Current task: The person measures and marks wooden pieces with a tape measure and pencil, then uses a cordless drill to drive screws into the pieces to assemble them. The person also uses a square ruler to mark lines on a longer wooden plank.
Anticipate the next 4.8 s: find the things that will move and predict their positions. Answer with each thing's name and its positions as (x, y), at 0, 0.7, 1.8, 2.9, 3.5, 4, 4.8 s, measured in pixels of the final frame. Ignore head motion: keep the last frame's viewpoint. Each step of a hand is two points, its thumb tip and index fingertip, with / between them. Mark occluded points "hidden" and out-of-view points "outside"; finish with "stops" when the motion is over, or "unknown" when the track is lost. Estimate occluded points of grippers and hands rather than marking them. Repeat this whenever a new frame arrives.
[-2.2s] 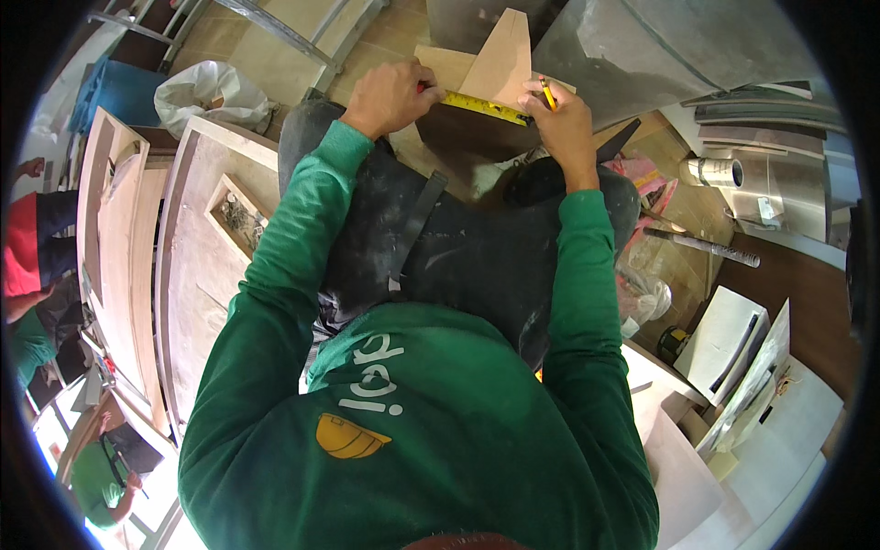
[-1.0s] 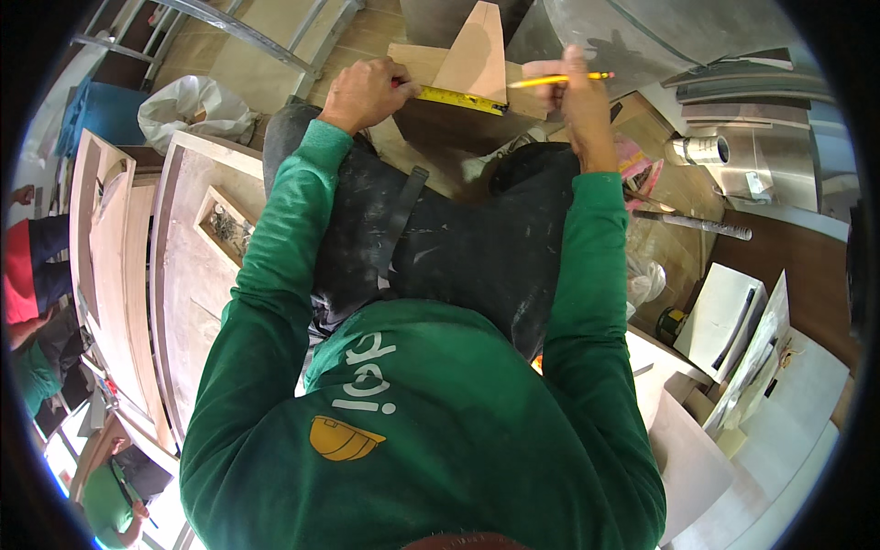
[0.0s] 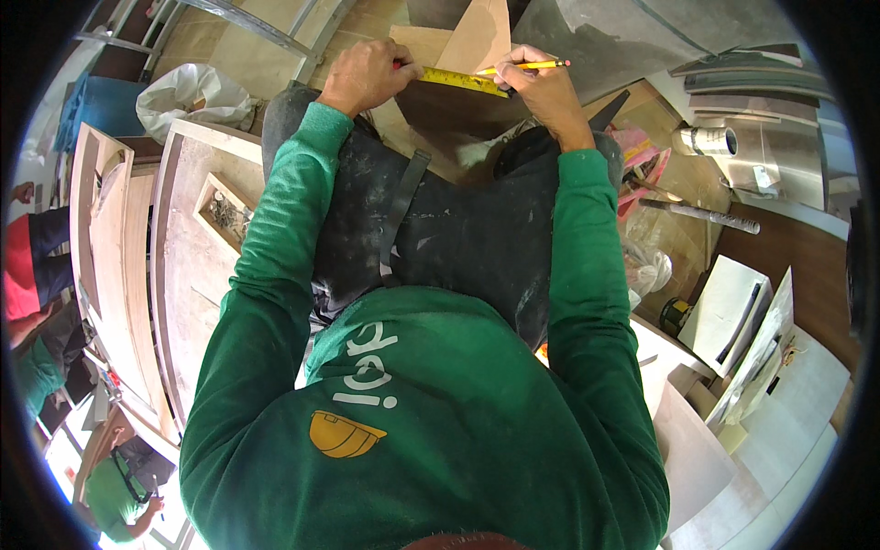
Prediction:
red tape measure with yellow blade: (451, 78) (450, 78) (448, 80) (446, 120) (449, 111) (461, 107) (440, 83)
yellow pencil: (525, 67) (522, 67) (527, 68) (539, 93) (537, 93) (546, 130) (564, 117)
dark wooden panel with pale rectangular end: (440, 60) (440, 60) (440, 60) (469, 80) (468, 80) stops
left hand: (418, 70)/(403, 64) (420, 69)/(402, 66) (418, 72)/(402, 67) (424, 108)/(416, 99) (424, 101)/(419, 93) (440, 102)/(432, 94) (365, 78)/(359, 74)
right hand: (501, 72)/(499, 71) (497, 73)/(497, 71) (503, 65)/(500, 68) (508, 95)/(524, 72) (512, 86)/(524, 67) (525, 125)/(526, 124) (543, 104)/(541, 95)

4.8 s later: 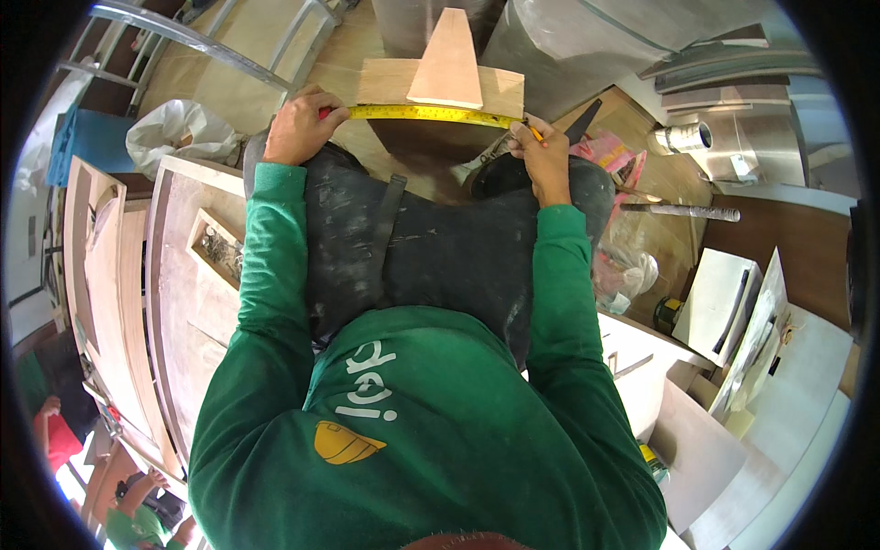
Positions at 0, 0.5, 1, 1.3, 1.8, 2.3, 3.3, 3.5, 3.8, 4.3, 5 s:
red tape measure with yellow blade: (415, 111) (412, 111) (416, 112) (418, 111) (415, 112) (413, 112) (398, 110) stops
yellow pencil: (536, 133) (539, 135) (539, 136) (543, 138) (547, 147) (524, 138) (479, 133) stops
right hand: (515, 123)/(512, 114) (515, 124)/(516, 116) (515, 125)/(517, 117) (527, 123)/(536, 116) (533, 120)/(526, 106) (514, 124)/(512, 113) (462, 128)/(465, 117) stops

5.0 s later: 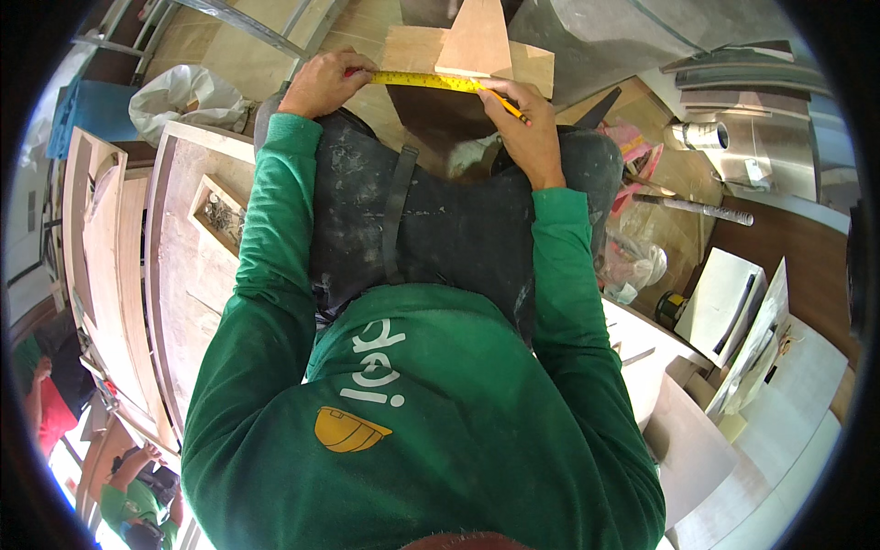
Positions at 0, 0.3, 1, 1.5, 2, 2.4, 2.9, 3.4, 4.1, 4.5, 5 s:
red tape measure with yellow blade: (418, 80) (419, 81) (419, 102) (425, 104) (425, 101) (424, 101) (422, 101) (423, 102) (229, 194) (286, 275) hidden
yellow pencil: (505, 103) (506, 104) (503, 108) (501, 104) (503, 103) (504, 103) (502, 102) (502, 104) (625, 134) (593, 278) hidden
left hand: (367, 73)/(371, 68) (368, 73)/(370, 68) (362, 84)/(366, 82) (372, 85)/(377, 81) (373, 84)/(377, 81) (373, 83)/(376, 79) (373, 84)/(377, 80) (371, 85)/(375, 80) (252, 179)/(240, 183) (279, 267)/(281, 245) (472, 48)/(448, 13)
right hand: (487, 98)/(489, 88) (488, 97)/(489, 87) (490, 105)/(490, 96) (486, 101)/(488, 89) (488, 99)/(488, 88) (488, 98)/(489, 87) (489, 99)/(489, 88) (488, 99)/(488, 88) (617, 117)/(613, 107) (580, 302)/(587, 305) (529, 340)/(534, 336)

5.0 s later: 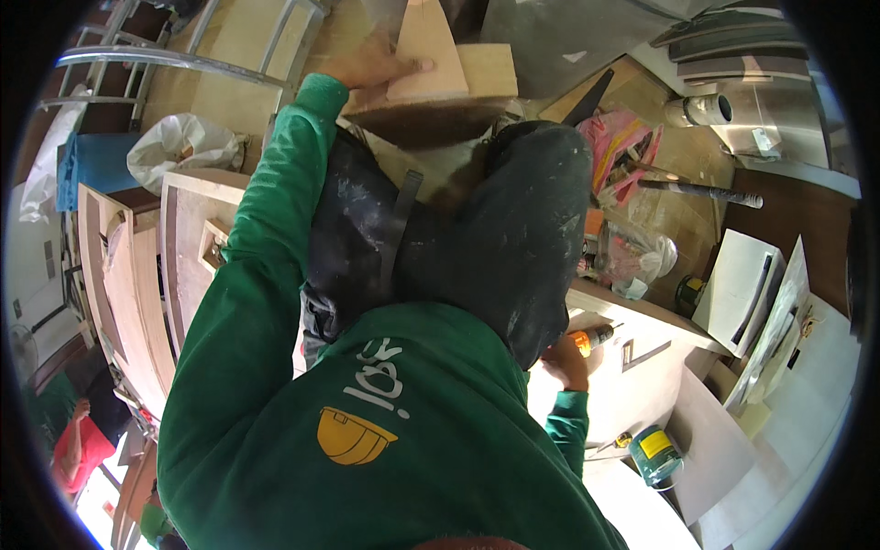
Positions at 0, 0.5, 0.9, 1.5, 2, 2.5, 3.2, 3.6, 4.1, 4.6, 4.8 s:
tapered plywood piece: (428, 55) (420, 88) (421, 81) (417, 94) (414, 97) (417, 98) (418, 87) (415, 82) (415, 82) (411, 72) (417, 69)
dark wooden panel with pale rectangular end: (433, 104) (423, 142) (423, 136) (417, 136) (418, 134) (420, 134) (426, 131) (424, 130) (420, 131) (414, 128) (414, 128)
left hand: (431, 63)/(406, 27) (420, 108)/(401, 84) (422, 100)/(407, 69) (387, 134)/(383, 108) (386, 130)/(382, 105) (385, 126)/(380, 101) (386, 129)/(382, 105) (384, 132)/(383, 109) (384, 132)/(383, 111) (391, 117)/(385, 94) (399, 78)/(395, 53)
right hand: (535, 346)/(541, 341) (610, 272)/(618, 280) (428, 73)/(453, 38) (434, 74)/(449, 38) (433, 72)/(451, 39) (433, 71)/(450, 36) (429, 76)/(451, 42) (432, 77)/(453, 42) (432, 80)/(449, 45) (424, 104)/(421, 95) (423, 105)/(423, 96)

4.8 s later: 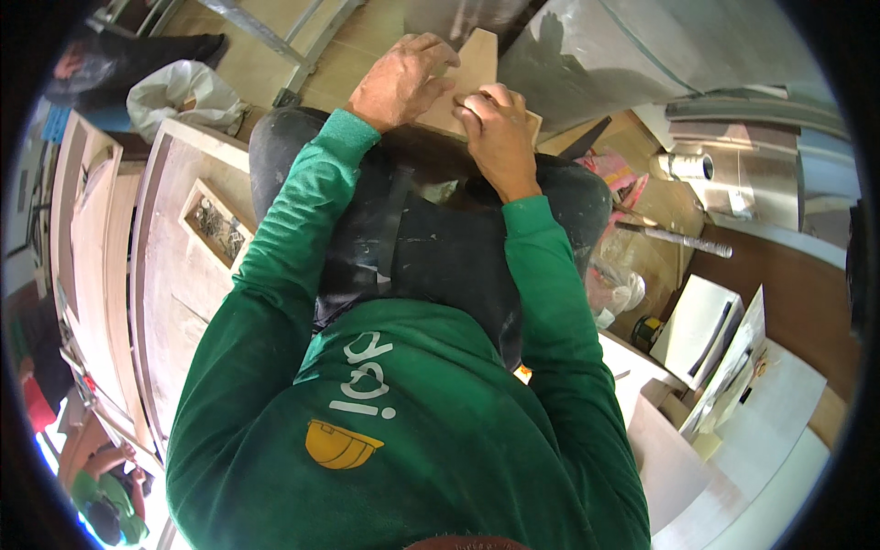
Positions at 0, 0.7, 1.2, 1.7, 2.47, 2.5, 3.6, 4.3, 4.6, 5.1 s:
tapered plywood piece: (470, 78) (462, 90) (460, 93) (462, 93) (457, 91) (458, 92) (463, 92) (473, 81) stops
small dark screw: hidden hidden hidden hidden hidden hidden (234, 149) (474, 95) (476, 106) (473, 116)
left hand: (452, 82)/(454, 58) (194, 241)/(193, 237) (214, 228)/(212, 223) (210, 229)/(208, 222) (216, 223)/(211, 218) (216, 222)/(211, 218) (226, 152)/(225, 148) (466, 102)/(472, 90) (469, 112)/(472, 107) (470, 115)/(473, 111)
right hand: (463, 113)/(464, 105) (470, 109)/(467, 96) (469, 109)/(466, 96) (470, 109)/(469, 94) (467, 107)/(464, 95) (467, 108)/(464, 95) (482, 110)/(466, 100) (498, 102)/(480, 76) (491, 98)/(481, 67) (476, 103)/(476, 68)

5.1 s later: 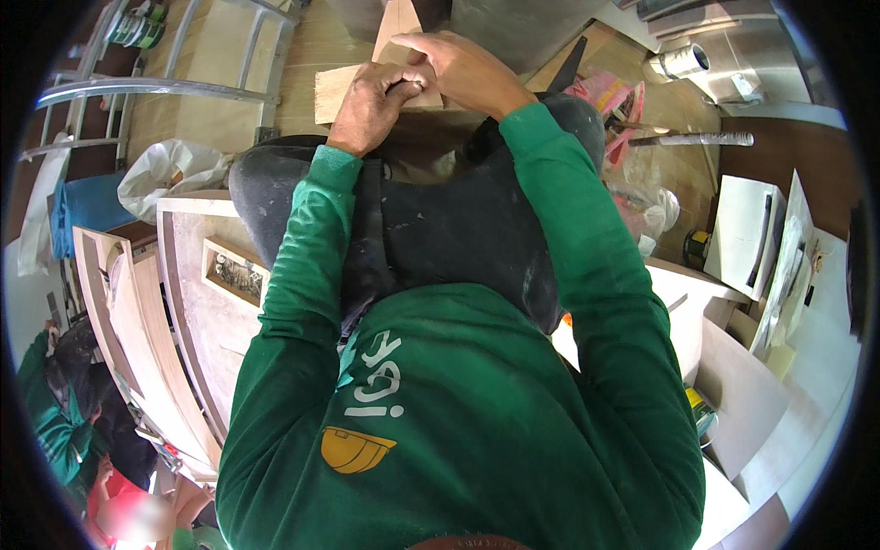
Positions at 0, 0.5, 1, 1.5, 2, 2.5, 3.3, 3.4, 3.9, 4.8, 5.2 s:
tapered plywood piece: (400, 48) (416, 51) (408, 58) (401, 55) (402, 47) (401, 44) (405, 44) (403, 43) (409, 43) (421, 59) (420, 67)
orange cordless drill: (567, 320) (567, 320) (588, 320) (650, 261) (478, 48) (452, 44) (383, 50) (377, 52) (387, 48) (378, 47) (404, 37)
small dark screw: (419, 85) hidden hidden hidden (441, 82) (440, 86) (443, 88) (441, 87) (451, 87) (440, 88) (445, 95)
left hand: (416, 86)/(419, 81) (417, 87)/(423, 82) (418, 89)/(423, 84) (420, 91)/(422, 85) (433, 96)/(435, 84) (435, 95)/(436, 81) (432, 94)/(439, 84) (435, 94)/(440, 83) (438, 94)/(446, 84) (406, 70)/(407, 45) (415, 92)/(393, 76)
right hand: (416, 71)/(400, 39) (674, 239)/(684, 216) (578, 335)/(602, 311) (628, 295)/(633, 270) (534, 107)/(533, 88) (533, 94)/(536, 79) (538, 98)/(524, 85) (539, 98)/(530, 83) (567, 108)/(559, 104) (559, 91)/(550, 91) (562, 108)/(541, 81)

